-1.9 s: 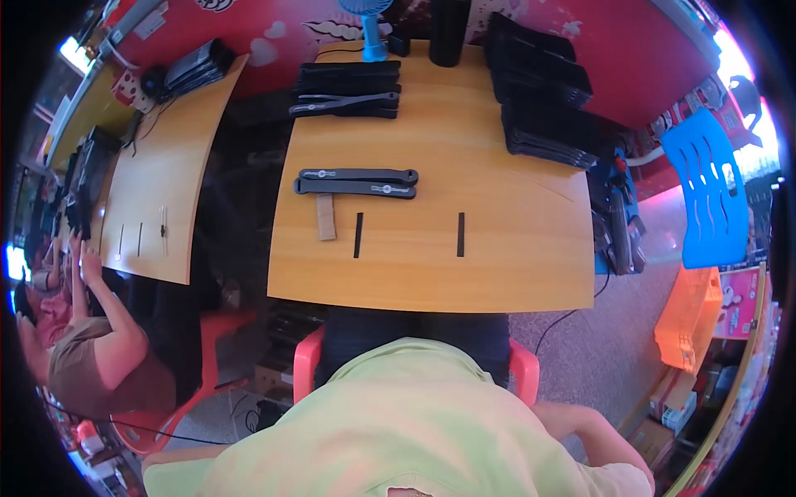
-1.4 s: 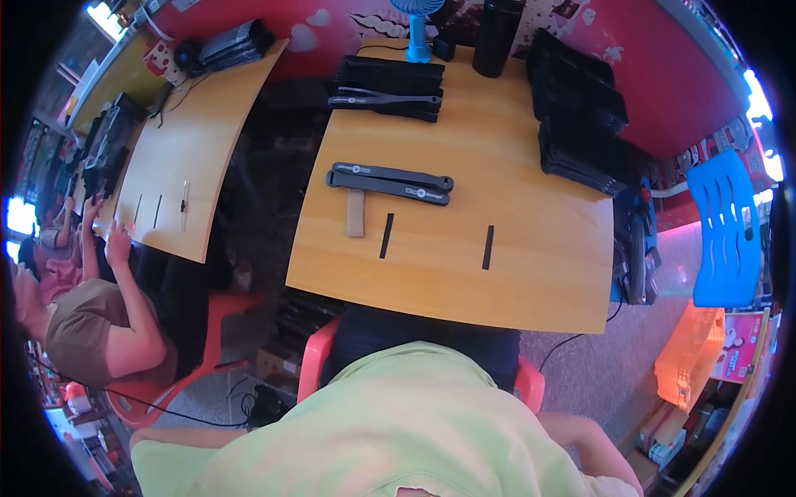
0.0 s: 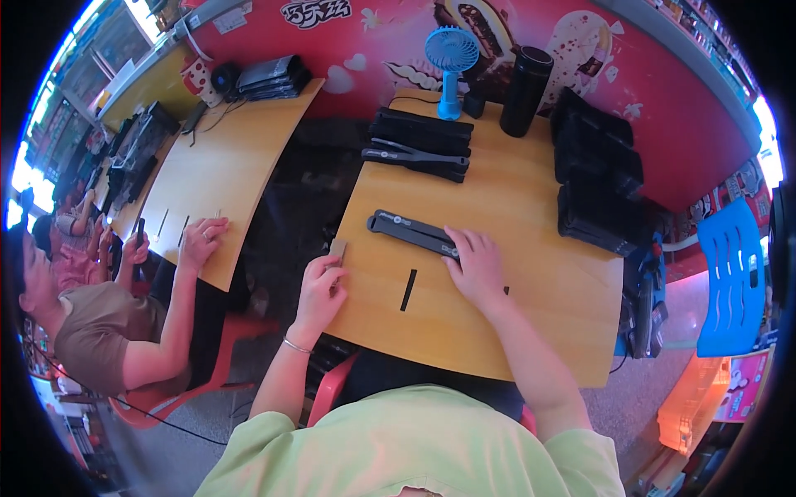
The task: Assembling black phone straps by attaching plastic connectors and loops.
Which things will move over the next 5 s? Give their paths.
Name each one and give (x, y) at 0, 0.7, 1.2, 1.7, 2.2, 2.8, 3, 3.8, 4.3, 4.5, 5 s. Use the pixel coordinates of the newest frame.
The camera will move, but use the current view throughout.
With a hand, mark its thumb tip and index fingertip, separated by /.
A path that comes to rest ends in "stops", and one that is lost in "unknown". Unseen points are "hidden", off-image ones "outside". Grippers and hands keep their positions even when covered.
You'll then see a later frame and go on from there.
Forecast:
small brown cardboard piece: (337, 251) (434, 185) (498, 144) stops
stack of black logo straps: (417, 227) (428, 231) (411, 238) (423, 271) (419, 277) (437, 285) (415, 260) (276, 281) (279, 306) (334, 304) (391, 296)
stack of black logo straps: (410, 239) (422, 245) (405, 247) (426, 284) (425, 293) (461, 275) (438, 270) (530, 295) (434, 193) (425, 181) (425, 181)
left hand: (342, 281)/(347, 269) (498, 142)/(502, 133) (437, 244)/(444, 228) (418, 289)/(416, 273) (414, 301)/(412, 288) (429, 340)/(466, 271) (418, 263)/(444, 243) (205, 243)/(241, 249) (232, 270)/(251, 256) (292, 266)/(314, 248) (363, 262)/(379, 255)
right hand: (452, 257)/(455, 227) (451, 257)/(454, 228) (451, 261)/(451, 235) (463, 281)/(481, 246) (454, 281)/(457, 266) (462, 275)/(482, 245) (440, 285)/(458, 250) (567, 262)/(559, 257) (497, 220)/(487, 216) (499, 290)/(491, 284) (526, 318)/(529, 315)

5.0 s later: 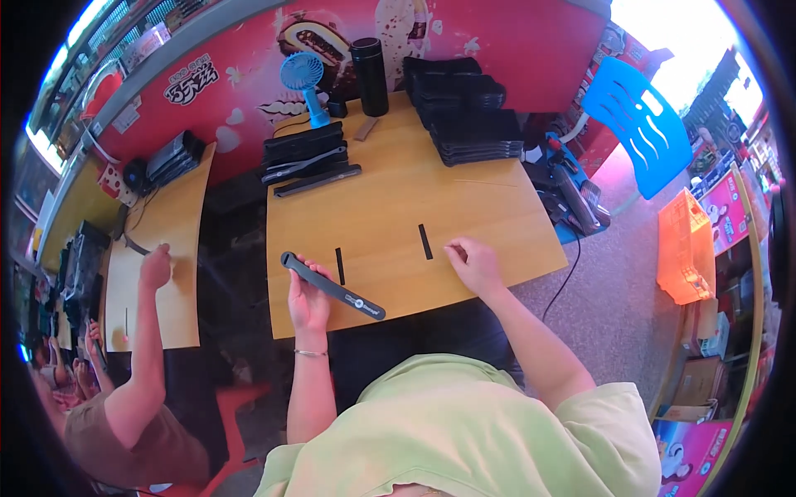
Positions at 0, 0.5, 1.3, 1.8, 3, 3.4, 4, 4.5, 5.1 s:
stack of black logo straps: (332, 287) (333, 290) (332, 289) (334, 295) (331, 302) (315, 289) (366, 256) (368, 219) (288, 264)
thin wooden pick: hidden hidden hidden hidden (487, 178) (476, 194) (382, 218) (385, 217) (372, 260)
left hand: (294, 266)/(303, 253) (297, 268)/(306, 256) (295, 268)/(305, 255) (296, 272)/(306, 259) (293, 274)/(311, 263) (333, 293)/(315, 269) (373, 286)/(364, 267) (372, 282)/(382, 261) (338, 262)/(334, 251)
right hand: (452, 245)/(455, 243) (451, 243)/(455, 242) (452, 241)/(455, 241) (456, 240)/(456, 237) (479, 193)/(484, 181) (481, 194)/(486, 185) (381, 222)/(367, 224) (370, 214)/(364, 219) (381, 266)/(361, 234)

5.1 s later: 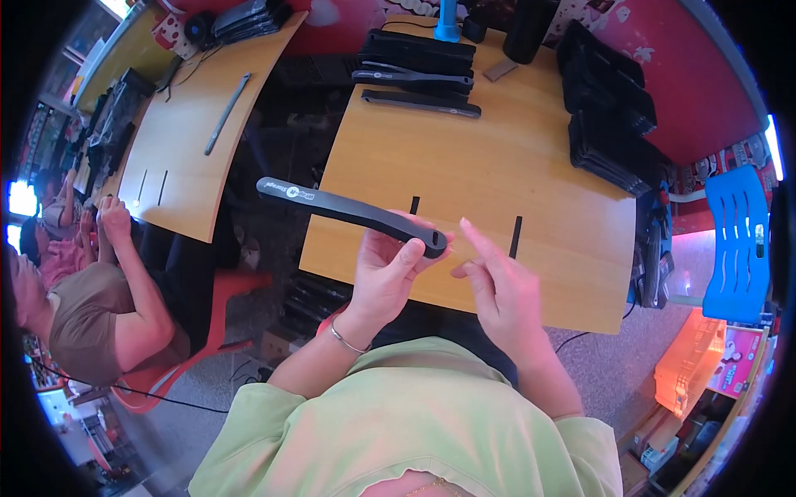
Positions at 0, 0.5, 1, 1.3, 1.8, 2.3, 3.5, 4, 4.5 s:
stack of black logo straps: (354, 211) (338, 233) (336, 214) (346, 206) (359, 195) (368, 192) (437, 230) (398, 166) (363, 173)
thin wooden pick: (465, 260) (462, 265) (450, 253) (448, 250) (440, 251) (444, 255) (508, 207) (475, 259) (564, 236)
single black logo strap: hidden hidden hidden hidden hidden hidden (459, 259) (409, 201) (372, 188)
left hand: (421, 239)/(420, 218) (429, 248)/(413, 220) (427, 240)/(411, 211) (431, 240)/(420, 205) (433, 254)/(421, 192) (424, 272)/(433, 215) (436, 320)/(449, 291) (415, 233)/(414, 229) (380, 212)/(388, 226)
right hand: (468, 265)/(467, 220) (469, 266)/(465, 225) (456, 254)/(449, 219) (448, 247)/(440, 226) (451, 252)/(441, 240) (458, 251)/(448, 240) (525, 209)/(524, 195) (480, 267)/(471, 248) (556, 241)/(557, 218)

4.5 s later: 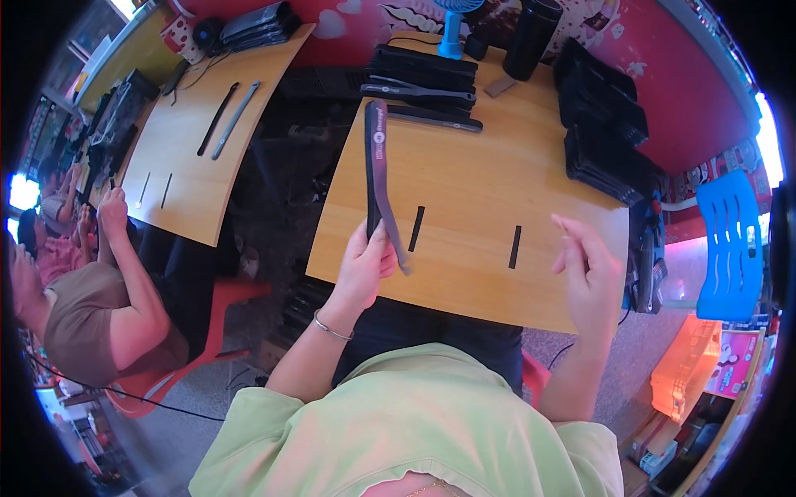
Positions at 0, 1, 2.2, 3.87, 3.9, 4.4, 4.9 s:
stack of black logo straps: (373, 180) (417, 270) (392, 195) (348, 203) (350, 200) (405, 161) (386, 176)
thin wooden pick: (563, 239) (599, 220) hidden hidden hidden (444, 253) (455, 244)
single black logo strap: (383, 193) (574, 190) (549, 159) stops
left hand: (388, 218)/(396, 232) (384, 300)/(375, 307) (437, 245)/(443, 219) (438, 249)/(414, 205) (439, 250)/(416, 204) (439, 254)/(440, 208) (441, 259)/(439, 208)
right hand: (556, 244)/(557, 222) (638, 155)/(634, 150) (515, 228)/(509, 203) (443, 257)/(438, 236) (445, 258)/(438, 237) (458, 260)/(444, 241) (472, 248)/(459, 232)

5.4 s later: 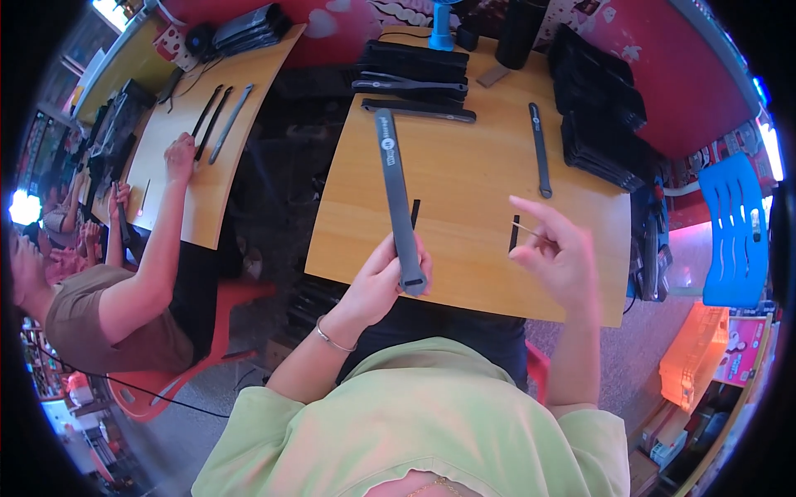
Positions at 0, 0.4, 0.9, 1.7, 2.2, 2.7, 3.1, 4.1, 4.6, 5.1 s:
stack of black logo straps: (396, 199) (448, 201) (414, 254) (384, 213) (383, 211) (387, 214) (378, 213) (363, 214) (351, 195) (332, 226)
stack of black logo straps: (419, 111) (419, 111) (419, 111) (419, 111) (419, 111) (419, 111) (419, 111) (386, 107) stops
thin wooden pick: (532, 232) (572, 177) (609, 116) (563, 155) (543, 171) hidden hidden (450, 104) (440, 244) (442, 267)
single black logo strap: (398, 205) (441, 228) (527, 172) (501, 139) (501, 147) (505, 143) (519, 141) stops
left hand: (420, 251)/(425, 249) (439, 252)/(441, 257) (381, 293)/(370, 302) (368, 258)/(370, 276) (373, 257)/(377, 273) (377, 258)/(382, 273) (375, 255)/(380, 269) (360, 248)/(375, 261) (394, 228)/(400, 208) (414, 250)/(405, 227)
right hand: (503, 258)/(511, 207) (454, 266)/(458, 242) (591, 119)/(589, 124) (527, 169)/(516, 158) (548, 171)/(547, 162) (508, 172)/(509, 157) (517, 153)/(517, 141) (447, 112)/(457, 110) (451, 253)/(440, 216) (448, 271)/(450, 231)

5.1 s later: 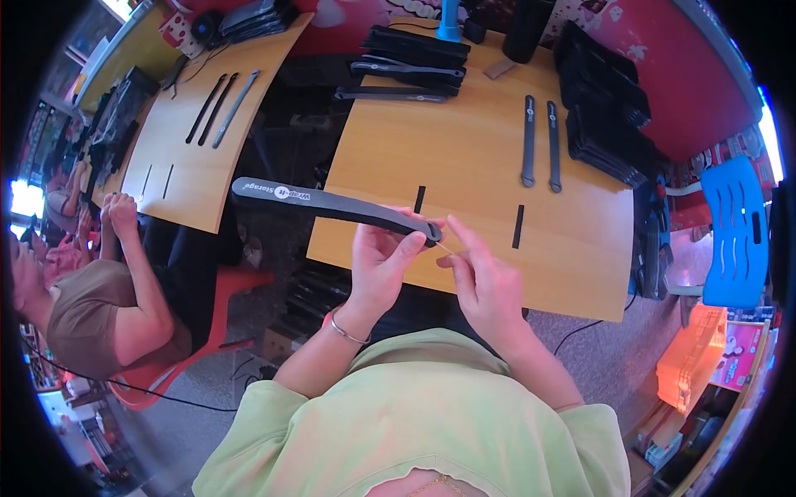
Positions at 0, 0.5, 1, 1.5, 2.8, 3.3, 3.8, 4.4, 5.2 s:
stack of black logo straps: (338, 205) (347, 274) (370, 156) (385, 156) (422, 233) (370, 200) (371, 195) (381, 195) (390, 193)
thin wooden pick: (449, 251) (441, 245) (440, 230) (437, 233) (574, 131) hidden hidden hidden hidden
single black logo strap: (529, 140) (529, 140) (529, 140) (529, 140) (529, 140) (529, 140) (529, 140) (530, 124) (535, 127)
single black logo strap: hidden hidden hidden hidden (512, 169) (489, 117) (507, 123) (510, 124) (513, 122)
left hand: (422, 233)/(413, 209) (429, 239)/(414, 216) (433, 220)/(416, 171) (439, 238)/(424, 180) (398, 267)/(396, 276) (355, 237)/(377, 250) (359, 234)/(382, 242) (388, 241)/(404, 232) (400, 241)/(415, 227)
right hand: (455, 256)/(458, 214) (446, 253)/(444, 215) (445, 234)/(443, 217) (451, 235)/(446, 221) (558, 132)/(560, 136) (516, 145)/(509, 133) (506, 158)/(508, 145) (518, 150)/(519, 137) (514, 149)/(513, 142)

